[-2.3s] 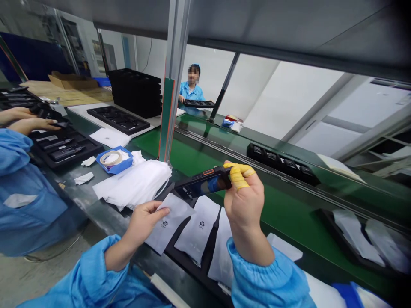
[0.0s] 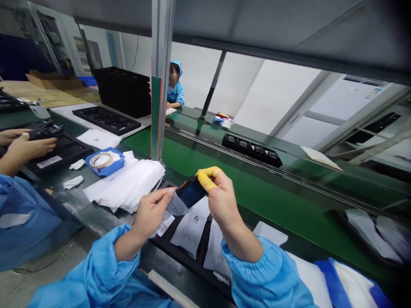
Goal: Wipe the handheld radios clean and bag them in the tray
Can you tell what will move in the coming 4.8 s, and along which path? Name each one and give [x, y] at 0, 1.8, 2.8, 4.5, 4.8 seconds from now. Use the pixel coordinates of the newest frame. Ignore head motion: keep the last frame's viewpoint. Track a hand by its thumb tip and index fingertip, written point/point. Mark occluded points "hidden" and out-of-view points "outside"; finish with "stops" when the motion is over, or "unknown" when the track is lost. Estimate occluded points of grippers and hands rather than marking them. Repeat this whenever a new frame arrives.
white protective bag: [172, 204] [178, 204] hidden [316, 174] [316, 174]
black foam tray: [202, 240] [202, 240] hidden outside outside
left hand: [176, 191]/[178, 189] [182, 175]/[180, 176] unknown
right hand: [200, 173]/[200, 176] [273, 229]/[271, 217] unknown

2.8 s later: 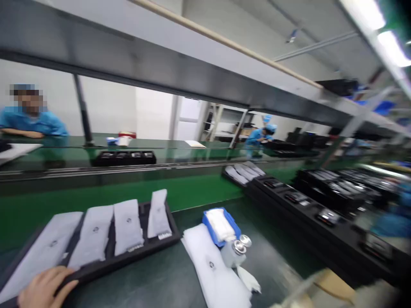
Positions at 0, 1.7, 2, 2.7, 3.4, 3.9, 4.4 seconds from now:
black foam tray: [311, 214] [329, 210] [333, 216] [347, 235] [364, 264] [375, 303] [185, 266]
black handheld radio: [376, 248] [394, 248] hidden hidden outside outside outside
black handheld radio: [326, 217] [344, 213] hidden hidden [375, 259] outside [190, 283]
black handheld radio: [295, 198] [314, 193] hidden hidden [354, 227] outside [214, 223]
black handheld radio: [272, 184] [292, 178] hidden hidden [328, 202] [378, 222] [227, 193]

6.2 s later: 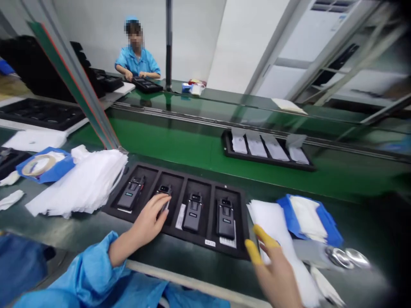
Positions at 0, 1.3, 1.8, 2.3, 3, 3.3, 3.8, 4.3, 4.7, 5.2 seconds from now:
black handheld radio: [193, 211] [181, 202] [185, 206] [187, 208] [190, 203] [190, 203] [179, 205] [183, 211] stops
black handheld radio: [225, 218] [215, 205] [208, 214] [200, 213] [203, 206] [204, 205] [209, 214] [200, 217] [200, 218] [202, 215]
left hand: [166, 210]/[172, 201] [185, 216]/[187, 199] [190, 231]/[183, 193] [191, 229]/[184, 192] [192, 186]/[197, 198] [193, 187]/[197, 197] [171, 187]/[189, 200] [176, 195]/[188, 217] [177, 197]/[188, 219] [181, 197]/[190, 212]
right hand: [253, 239]/[252, 225] [208, 213]/[216, 204] [203, 222]/[211, 202] [195, 228]/[204, 204] [213, 192]/[198, 198] [213, 192]/[199, 198] [220, 204]/[206, 210] [210, 203]/[191, 215] [208, 208]/[191, 216] [207, 205]/[194, 213]

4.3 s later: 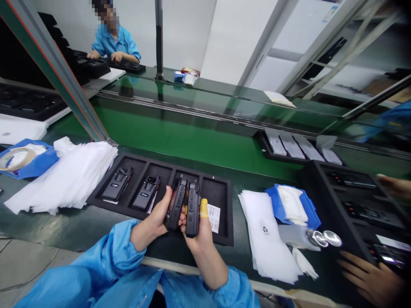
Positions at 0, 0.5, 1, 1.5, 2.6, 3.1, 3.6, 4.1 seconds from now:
black handheld radio: [117, 184] [117, 184] [117, 184] [117, 184] [117, 184] [117, 184] [117, 184] [107, 186]
black handheld radio: [177, 204] [177, 204] [179, 202] hidden [180, 191] [192, 173] [188, 183] [188, 183]
black handheld radio: [193, 208] [193, 209] [195, 206] [196, 200] [221, 188] [215, 182] [214, 190] [214, 190]
right hand: [202, 195]/[184, 207] [201, 199]/[184, 208] [200, 196]/[188, 205] [213, 185]/[190, 196] [223, 183]/[225, 178] [217, 185]/[221, 175] [196, 201]/[199, 187] [139, 206]/[149, 197]

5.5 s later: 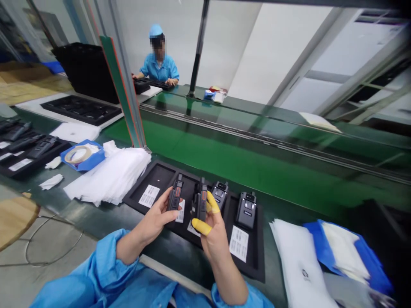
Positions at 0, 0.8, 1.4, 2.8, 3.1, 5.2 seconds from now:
black handheld radio: [175, 195] [184, 200] [180, 200] [177, 212] [178, 213] [168, 173]
black handheld radio: [201, 201] [200, 206] [200, 207] [196, 220] [196, 219] [266, 197]
left hand: [178, 211]/[176, 189] [187, 216]/[181, 188] [178, 184]/[184, 199] [171, 194]/[185, 220] [172, 194]/[182, 220] unknown
right hand: [193, 220]/[205, 193] [190, 224]/[205, 199] [210, 195]/[200, 200] [204, 205]/[185, 218] [205, 204]/[185, 218] [238, 216]/[238, 199]

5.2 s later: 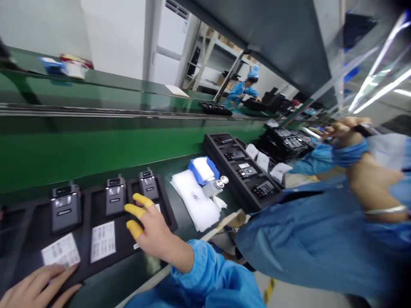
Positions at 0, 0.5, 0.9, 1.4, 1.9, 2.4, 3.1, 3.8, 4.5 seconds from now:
black handheld radio: [148, 185] [148, 185] [148, 185] [148, 184] [141, 212] [143, 264] [138, 265] [139, 266] [135, 266]
small white wiping cloth: [220, 203] [219, 200] [221, 204] [231, 201] [220, 187] [161, 235] [149, 239] [149, 240] [143, 244]
right hand: [130, 222]/[123, 205] [228, 206]/[224, 203] [233, 209]/[229, 209] [237, 205]/[231, 203] [230, 194]/[224, 194] [178, 236]/[158, 234] [168, 239]/[149, 246] [165, 242]/[148, 245] [161, 246]/[144, 245]

